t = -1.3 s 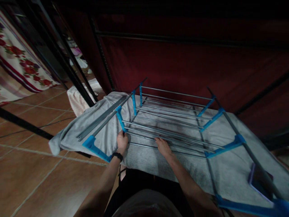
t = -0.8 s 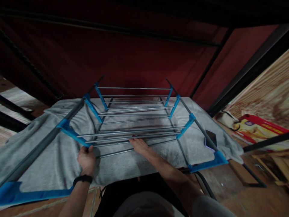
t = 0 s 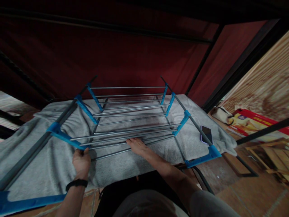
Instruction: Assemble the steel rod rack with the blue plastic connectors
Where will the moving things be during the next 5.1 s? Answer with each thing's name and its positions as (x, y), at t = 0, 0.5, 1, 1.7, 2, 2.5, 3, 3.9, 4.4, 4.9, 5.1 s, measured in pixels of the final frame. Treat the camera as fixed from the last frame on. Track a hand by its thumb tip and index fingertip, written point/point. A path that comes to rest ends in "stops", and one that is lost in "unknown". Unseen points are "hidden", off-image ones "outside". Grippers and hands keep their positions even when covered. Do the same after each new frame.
thin steel rod: (133, 140) (133, 143) (133, 142) (138, 143) (142, 148) (138, 135) (135, 130) (136, 128) (134, 125) (131, 124) (129, 124)
left hand: (88, 149)/(86, 150) (89, 149)/(86, 149) (89, 149)/(86, 150) (88, 148)/(85, 150) (83, 151)/(83, 149) (65, 142)/(56, 137) (62, 136)/(62, 132) (62, 136)/(62, 132) (61, 136)/(61, 133) (74, 143)/(50, 137) (97, 142)/(87, 131)
right hand: (132, 144)/(127, 145) (129, 147)/(127, 147) (128, 147)/(128, 146) (135, 145)/(135, 145) (134, 151)/(132, 150) (125, 138)/(124, 134) (123, 134)/(122, 130) (124, 132)/(122, 129) (123, 129)/(121, 128) (120, 128)/(121, 127) (120, 129)/(121, 126)

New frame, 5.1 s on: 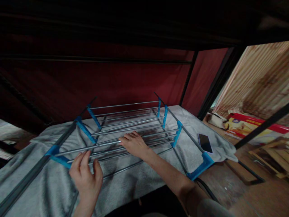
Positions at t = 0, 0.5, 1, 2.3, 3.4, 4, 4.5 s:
thin steel rod: (129, 140) (130, 139) (133, 135) (131, 137) (125, 139) stops
thin steel rod: (134, 165) (134, 165) (134, 165) (134, 165) (130, 166) (127, 163) (130, 162)
left hand: (98, 161)/(90, 151) (152, 141)/(154, 132) (175, 133)/(177, 130) (173, 129)/(174, 130) (131, 173)/(136, 165) (121, 168)/(129, 163) (126, 166)/(133, 162)
right hand: (120, 145)/(120, 143) (185, 145)/(179, 138) (180, 120)/(176, 125) (177, 123)/(173, 123) (190, 156)/(191, 155) (185, 184)/(186, 184) (164, 178)/(162, 179)

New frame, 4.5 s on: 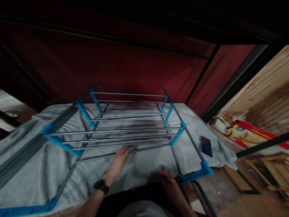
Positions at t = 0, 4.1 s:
left hand: (124, 156)/(130, 153) (83, 167)/(83, 158)
right hand: (160, 174)/(157, 175) (169, 151)/(175, 143)

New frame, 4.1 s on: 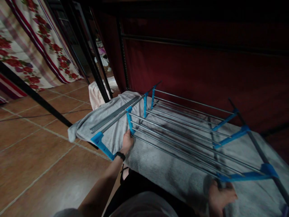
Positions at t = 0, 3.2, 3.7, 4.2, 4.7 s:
right hand: (212, 180)/(225, 176) (180, 160)/(178, 156) unknown

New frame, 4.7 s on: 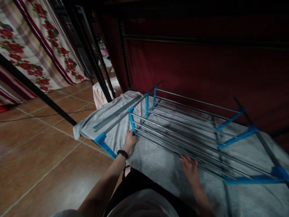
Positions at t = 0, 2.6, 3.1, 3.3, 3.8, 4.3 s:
steel rod rack with blue connectors: (178, 133) (173, 128) (179, 128) (180, 129) (177, 128) (190, 126)
right hand: (181, 161)/(179, 156) (223, 188)/(227, 182) unknown

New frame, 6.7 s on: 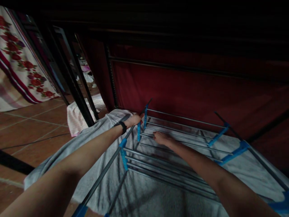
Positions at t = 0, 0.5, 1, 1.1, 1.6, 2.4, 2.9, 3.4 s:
right hand: (154, 137)/(154, 137) (152, 133)/(150, 133) (151, 132)/(150, 134) (151, 132)/(150, 134) (151, 132)/(150, 134) (150, 131)/(150, 135) (159, 136)/(159, 136) (159, 135)/(160, 137)

